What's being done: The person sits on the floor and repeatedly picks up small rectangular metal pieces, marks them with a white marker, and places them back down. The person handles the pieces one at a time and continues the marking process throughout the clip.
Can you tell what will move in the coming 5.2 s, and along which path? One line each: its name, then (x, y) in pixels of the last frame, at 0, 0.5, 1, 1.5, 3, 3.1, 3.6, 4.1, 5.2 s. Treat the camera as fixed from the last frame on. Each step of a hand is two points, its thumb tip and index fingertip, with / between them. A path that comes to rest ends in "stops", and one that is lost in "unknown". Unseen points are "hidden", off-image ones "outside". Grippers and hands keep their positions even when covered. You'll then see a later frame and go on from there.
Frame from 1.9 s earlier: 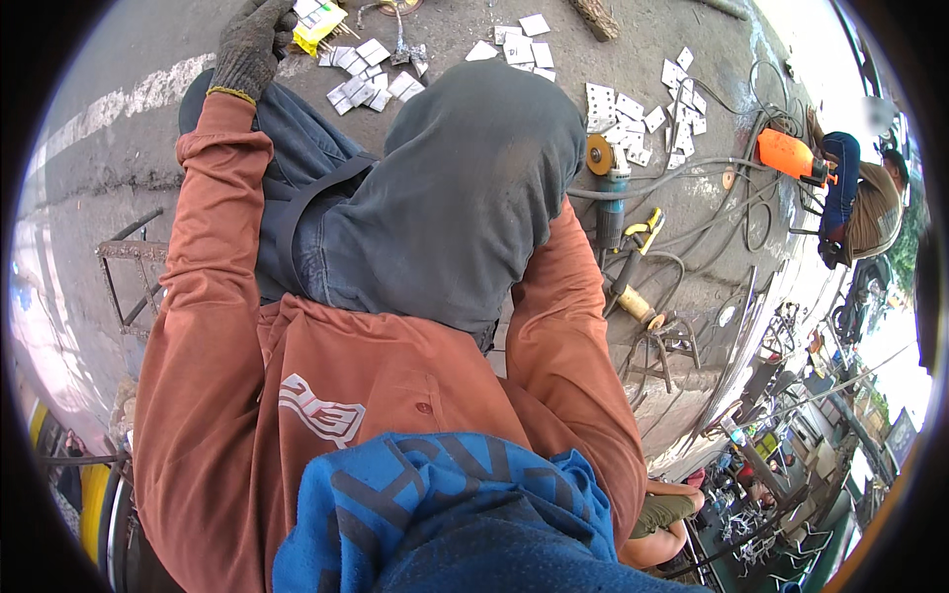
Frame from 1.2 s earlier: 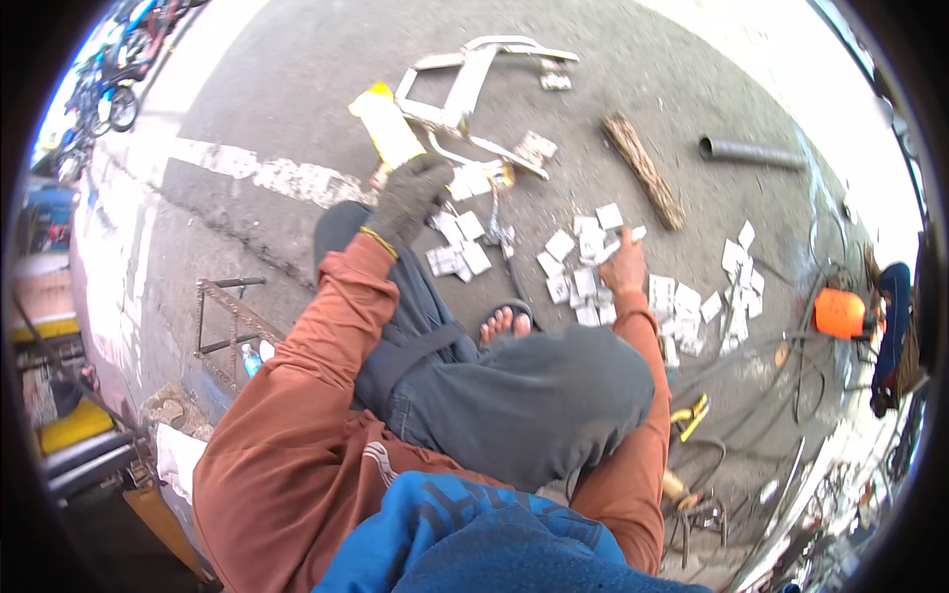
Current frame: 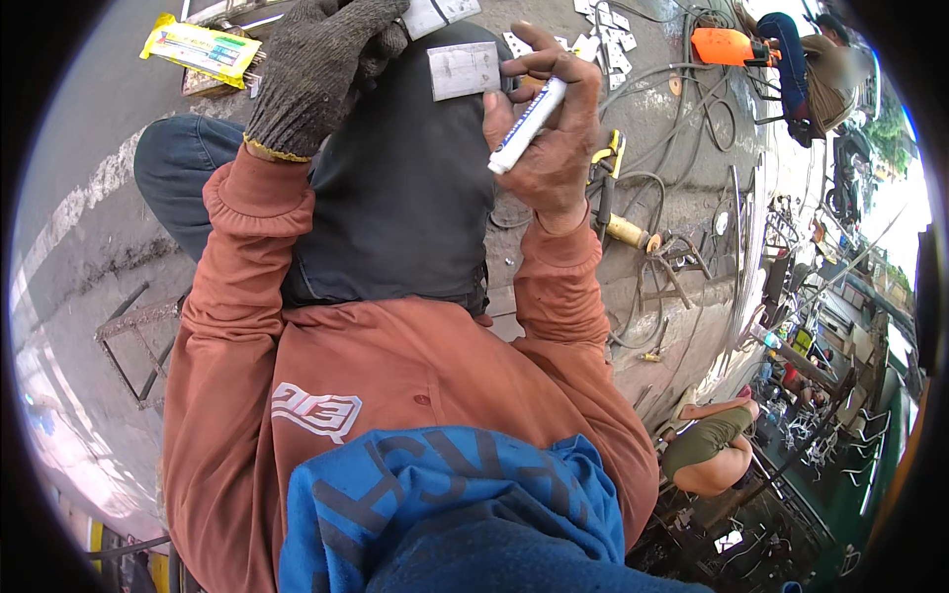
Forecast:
white marker pen: (528, 125) (517, 130) (517, 135) (582, 128) (540, 108) (542, 111) (539, 103) hidden (424, 8)
rectangular metal plate with black line: (439, 13) (457, 11) (440, 17) (443, 22) (444, 22) (444, 23) hidden hidden (297, 49)
small rectangular metal plate: (464, 70) (452, 68) (447, 67) (447, 67) (447, 67) (447, 67) (447, 67) (513, 38) hidden
left hand: outside outside outside outside outside outside outside (228, 28)/(225, 37) (275, 43)/(274, 49)
right hand: (484, 95)/(534, 54) (468, 99)/(520, 71) (473, 98)/(535, 71) (567, 102)/(573, 61) (499, 92)/(499, 68) (495, 97)/(499, 74) (489, 62)/(523, 10) (525, 46)/(531, 41) (432, 15)/outside

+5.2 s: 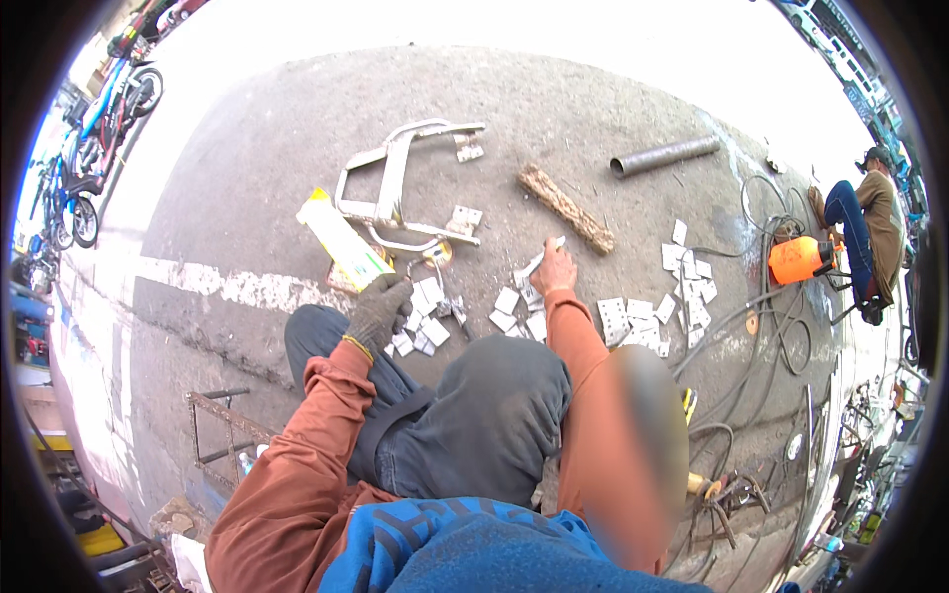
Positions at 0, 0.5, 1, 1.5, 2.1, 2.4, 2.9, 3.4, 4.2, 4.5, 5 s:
white marker pen: (537, 261) (559, 249) (608, 333) (553, 435) (551, 429) (526, 445) (609, 456) (578, 451) (568, 428) (571, 435) (589, 442)
rectangular metal plate with black line: (426, 294) (424, 286) (466, 286) (472, 317) (515, 361) (511, 369) (514, 363) (512, 359) (513, 358) (512, 359) (494, 355)
small rectangular metal plate: hidden hidden (538, 325) (514, 403) (521, 394) (507, 402) stops
left hand: (409, 284)/(408, 284) (405, 281)/(405, 275) (429, 276)/(439, 266) (441, 300)/(446, 296) (490, 332)/(492, 325) (492, 335)/(489, 329) (493, 330)/(491, 332) (495, 334)/(493, 330) (494, 331)/(490, 322) (493, 327)/(492, 321) (485, 321)/(485, 323)
right hand: (542, 269)/(547, 250) (549, 255)/(562, 227) (557, 331)/(579, 292) (538, 410)/(539, 428) (527, 408)/(557, 391) (504, 412)/(540, 407) (611, 441)/(628, 394) (556, 430)/(564, 406) (536, 408)/(540, 395) (538, 418)/(542, 400) (565, 418)/(598, 376)

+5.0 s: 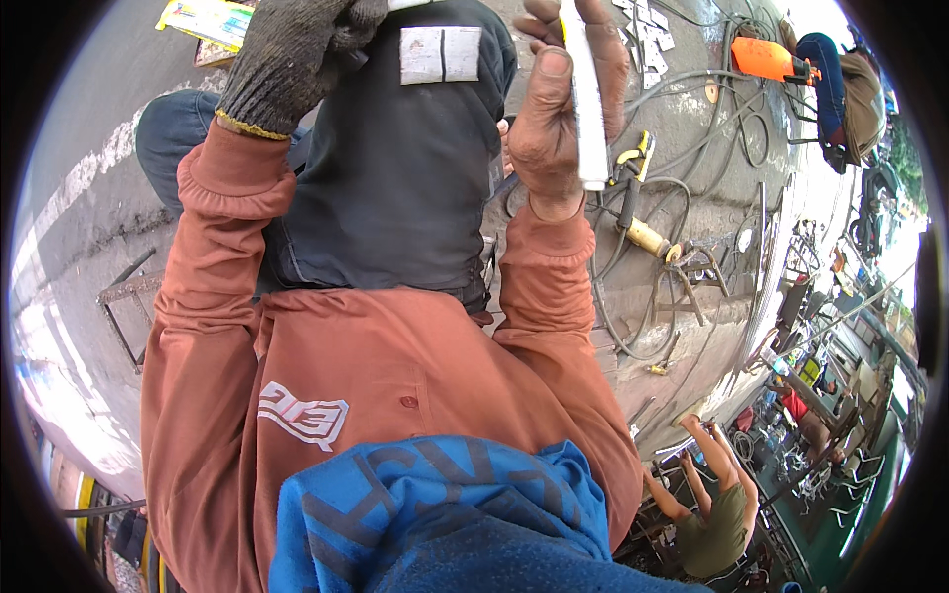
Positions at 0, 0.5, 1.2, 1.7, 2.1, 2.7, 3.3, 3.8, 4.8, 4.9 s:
white marker pen: (584, 92) (610, 39) (452, 22) outside (554, 54) (497, 147) (591, 160) (545, 146) (512, 128) (513, 129)
rectangular metal plate with black line: (409, 3) (303, 6) (237, 20) outside outside outside (408, 21) (422, 20) stops
small rectangular metal plate: (440, 55) (551, 7) hidden hidden hidden hidden hidden hidden hidden hidden
small rectangular metal plate: hidden hidden hidden outside outside (450, 63) (434, 71) stops
left hand: outside (144, 32)/(148, 37) (212, 21)/(212, 20) outside outside outside (360, 1)/(355, 8) (361, 6)/outside (375, 4)/(368, 6) (378, 1)/(370, 6)
right hand: (541, 48)/outside (570, 9)/(584, 3) (444, 28)/(465, 3) outside (488, 20)/outside (428, 109)/(511, 76) (593, 120)/(600, 65) (499, 122)/(523, 81) (478, 105)/(480, 67) (479, 108)/(481, 70)

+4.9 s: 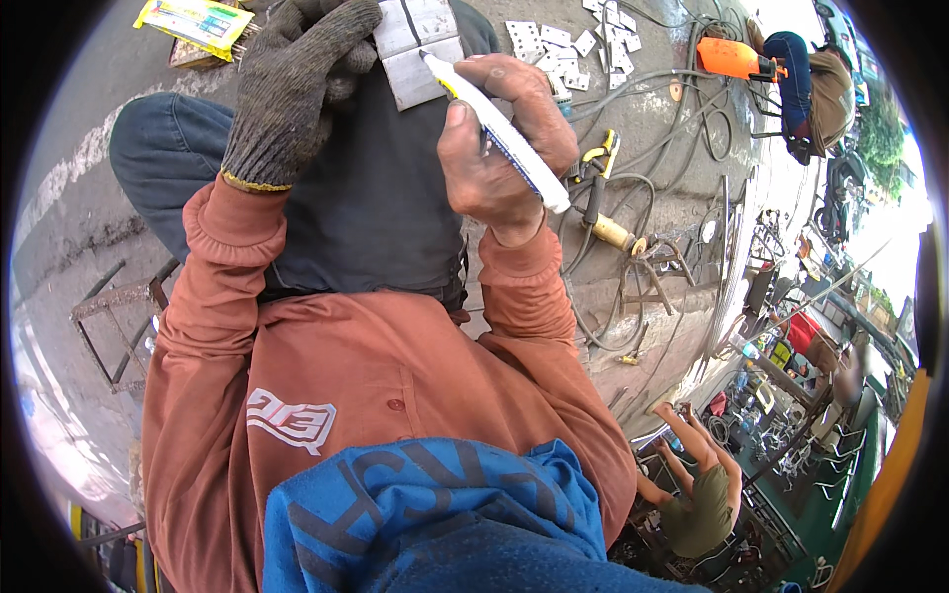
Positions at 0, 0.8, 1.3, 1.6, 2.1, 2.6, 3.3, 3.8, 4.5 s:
white marker pen: (497, 130) (498, 110) (446, 111) (592, 67) (438, 32) (376, 34) (410, 60) (464, 105) (525, 155)
rectangular metal plate with black line: (414, 22) (405, 24) (329, 14) outside (275, 13) (277, 30) outside outside (423, 13)
small rectangular metal plate: (423, 74) (423, 74) (402, 84) hidden hidden hidden hidden hidden hidden
left hand: (370, 2)/(363, 7) (353, 15)/(352, 6) (300, 49)/outside outside (251, 12)/(251, 11) (246, 15)/(246, 16) outside outside outside
right hand: (464, 110)/(468, 73) (459, 81)/(491, 20) (419, 94)/(457, 42) (572, 50)/(599, 43) (425, 24)/(431, 11) (368, 44)/(388, 13) (390, 69)/(446, 21) (437, 66)/(518, 43) (508, 127)/(531, 98)

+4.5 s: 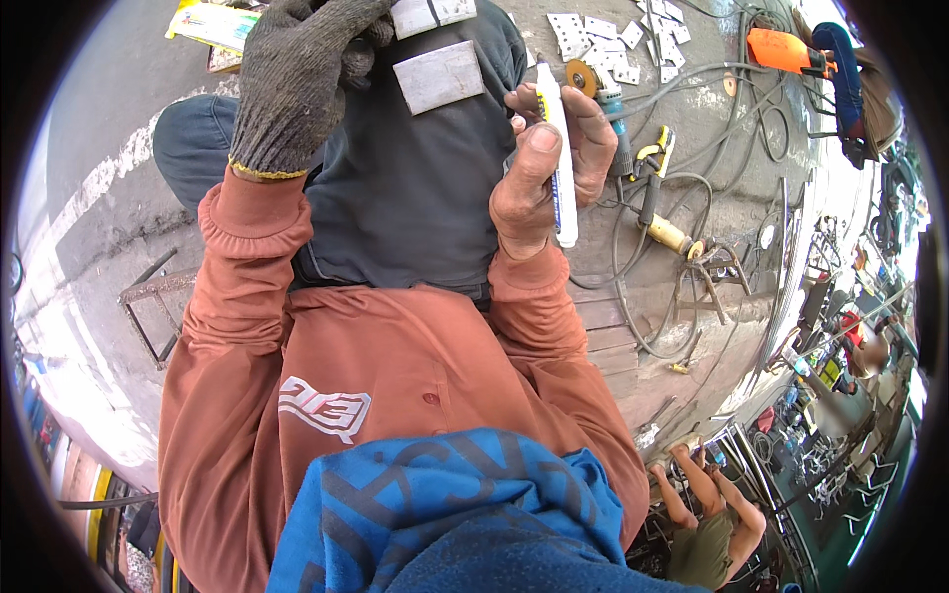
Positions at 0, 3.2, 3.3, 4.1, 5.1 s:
white marker pen: (559, 154) hidden hidden hidden (514, 91)
rectangular metal plate with black line: (433, 12) (407, 24) (403, 24) (374, 24) (412, 7)
left hand: outside (357, 8)/outside (358, 11)/(357, 2) (332, 13)/(334, 9) (355, 5)/outside
right hand: (539, 124)/(565, 93) (466, 33)/(477, 25) (468, 31)/(481, 23) (491, 37)/(511, 19) (475, 50)/(512, 24)

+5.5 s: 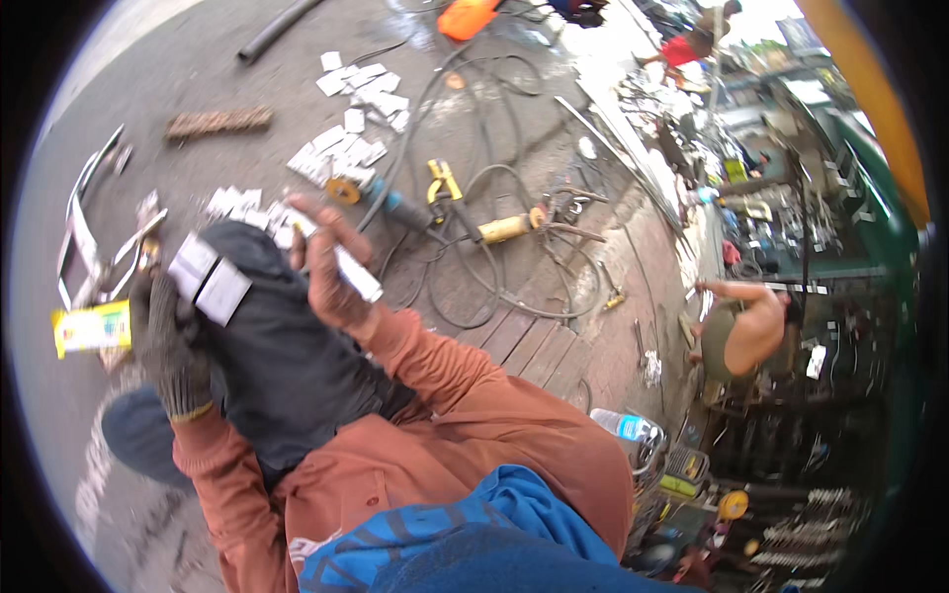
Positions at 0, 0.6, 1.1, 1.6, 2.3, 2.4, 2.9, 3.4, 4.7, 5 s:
white marker pen: (341, 259) (338, 248) (334, 280) (381, 220) (315, 272) (308, 278) (296, 279) (289, 282) (315, 287) (250, 295)
rectangular metal plate with black line: (193, 264) (185, 265) (179, 270) (194, 259) (205, 254) (205, 253) (206, 253) (204, 256) (205, 255) (173, 271)
right hand: (316, 233)/(293, 197) (318, 221)/(303, 201) (317, 253)/(282, 245) (361, 209)/(363, 178) (289, 287)/(281, 251) (286, 292)/(274, 259) (277, 290)/(257, 263) (267, 289)/(251, 263) (291, 296)/(274, 274) (236, 299)/(217, 249)

